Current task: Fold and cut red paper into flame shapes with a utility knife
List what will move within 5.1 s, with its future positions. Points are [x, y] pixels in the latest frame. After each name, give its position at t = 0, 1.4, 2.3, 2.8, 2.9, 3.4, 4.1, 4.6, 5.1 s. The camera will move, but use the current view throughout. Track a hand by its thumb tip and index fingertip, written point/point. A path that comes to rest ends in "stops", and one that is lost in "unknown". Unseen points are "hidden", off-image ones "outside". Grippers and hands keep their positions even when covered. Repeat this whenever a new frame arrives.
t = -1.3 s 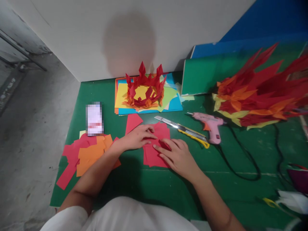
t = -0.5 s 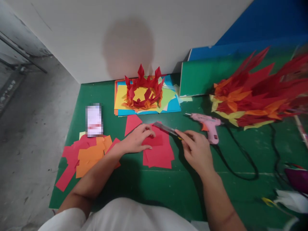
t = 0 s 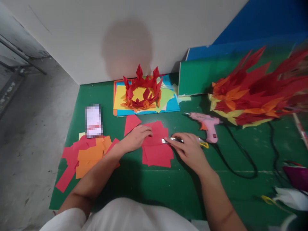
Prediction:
yellow and black utility knife: [184, 141] [181, 147] [174, 149] [170, 149] [170, 149] [181, 140] [186, 136] stops
folded red paper triangle: [154, 138] [154, 139] [153, 139] [153, 139] [153, 139] [153, 139] [154, 136] [150, 137] [148, 133]
narrow red paper strip: hidden hidden hidden hidden hidden hidden [152, 147] [126, 153] [123, 154]
left hand: [148, 134]/[153, 137] [150, 135]/[154, 137] [150, 134]/[154, 137] [150, 134]/[153, 137] [150, 134]/[153, 137] [151, 136]/[154, 137] [153, 146]/[159, 140] [127, 158]/[128, 151] [132, 135]/[135, 138]
right hand: [175, 143]/[165, 139] [173, 145]/[163, 143] [164, 148]/[163, 148] [160, 148]/[161, 150] [161, 148]/[161, 150] [178, 141]/[178, 141] [166, 141]/[155, 131] [159, 137]/[154, 131] [154, 136]/[152, 125]

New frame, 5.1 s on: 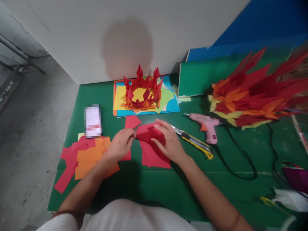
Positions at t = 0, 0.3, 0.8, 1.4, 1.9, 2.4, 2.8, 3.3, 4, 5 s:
folded red paper triangle: [148, 133] [132, 121] [131, 122] [129, 125] stops
rectangular red paper sheet: [154, 147] [154, 147] [154, 147] [154, 141] [156, 142] [154, 143] [155, 142] [155, 140] [152, 141] [149, 142]
left hand: [132, 135]/[135, 138] [123, 130]/[124, 131] [131, 131]/[130, 133] [145, 141]/[149, 138] [147, 143]/[154, 141] [149, 146]/[154, 144] [149, 146]/[155, 144] [150, 146]/[153, 143] [153, 150]/[151, 142] [151, 149]/[151, 134]
right hand: [154, 137]/[152, 125] [156, 143]/[154, 127] [155, 148]/[152, 131] [159, 146]/[154, 136] [174, 131]/[172, 126] [161, 136]/[158, 126] [164, 135]/[160, 132] [166, 133]/[165, 133] [160, 141]/[156, 140] [156, 147]/[151, 147]

